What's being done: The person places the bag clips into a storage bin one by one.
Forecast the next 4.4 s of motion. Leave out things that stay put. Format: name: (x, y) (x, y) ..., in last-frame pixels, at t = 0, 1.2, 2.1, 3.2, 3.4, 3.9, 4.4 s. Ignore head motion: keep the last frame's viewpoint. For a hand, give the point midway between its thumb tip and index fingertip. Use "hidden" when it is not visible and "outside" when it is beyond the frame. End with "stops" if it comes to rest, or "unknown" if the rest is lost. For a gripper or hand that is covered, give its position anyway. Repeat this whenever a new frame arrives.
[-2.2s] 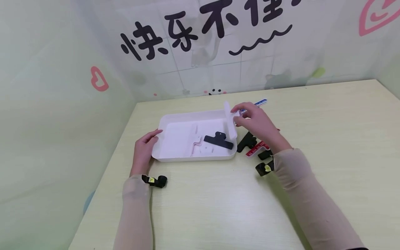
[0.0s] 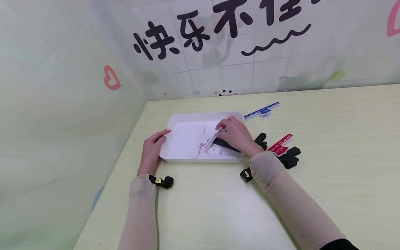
white bag clip: (212, 138) (196, 140) stops
black bag clip: (289, 157) (289, 157) (289, 157) (289, 157) (289, 157) (287, 163) (289, 169)
right hand: (211, 132) (205, 139) (212, 132) (262, 139) (269, 141) (274, 153) (273, 159)

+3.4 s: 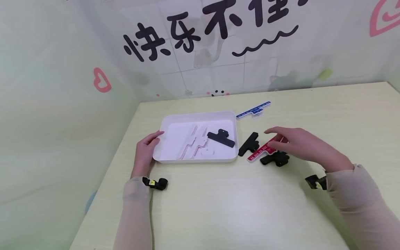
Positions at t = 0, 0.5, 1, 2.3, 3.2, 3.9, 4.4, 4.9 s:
black bag clip: (275, 158) (277, 161) (278, 167) (284, 161) (272, 142) (250, 133) (231, 127) (221, 124)
right hand: (261, 140) (266, 152) (265, 158) (282, 159) (271, 146) (250, 134) (231, 128) (220, 123)

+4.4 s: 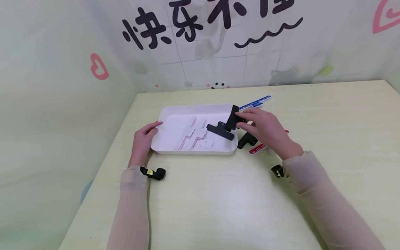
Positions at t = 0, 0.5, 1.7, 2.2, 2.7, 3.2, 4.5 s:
black bag clip: (234, 118) (224, 115) (217, 115) (219, 115) (216, 122) (214, 126) (214, 126)
right hand: (231, 121) (221, 116) (214, 115) (215, 116) (212, 120) (210, 125) (211, 125)

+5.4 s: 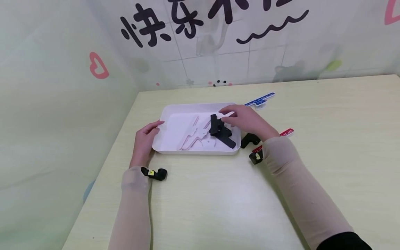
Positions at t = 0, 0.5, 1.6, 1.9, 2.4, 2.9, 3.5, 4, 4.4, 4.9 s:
black bag clip: (251, 139) (251, 139) (251, 139) (247, 139) (246, 138) (248, 138) (250, 134) (252, 130) (247, 126) (242, 118)
right hand: (215, 117) (225, 114) (247, 133) (246, 136) (243, 136) (246, 135) (247, 131) (247, 128) (244, 126) (238, 119)

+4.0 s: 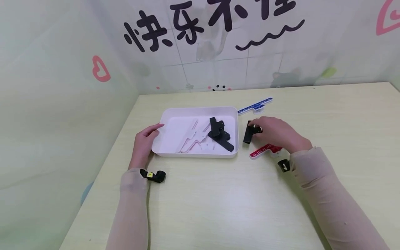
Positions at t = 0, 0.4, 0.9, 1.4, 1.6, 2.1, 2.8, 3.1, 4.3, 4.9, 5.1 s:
black bag clip: (251, 132) (247, 128) (243, 120) (220, 124) (212, 125) (189, 128) (167, 132) (171, 131) (170, 143) stops
right hand: (246, 132) (243, 129) (237, 122) (215, 124) (206, 125) (184, 128) (163, 132) (165, 132) (168, 144) (168, 142) (168, 141)

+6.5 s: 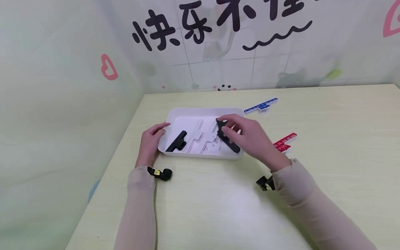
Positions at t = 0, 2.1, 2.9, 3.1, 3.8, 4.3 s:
red bag clip: (281, 144) (270, 145) (272, 140) stops
right hand: (215, 126) (264, 144) (268, 140) (268, 139) (266, 137) (266, 136)

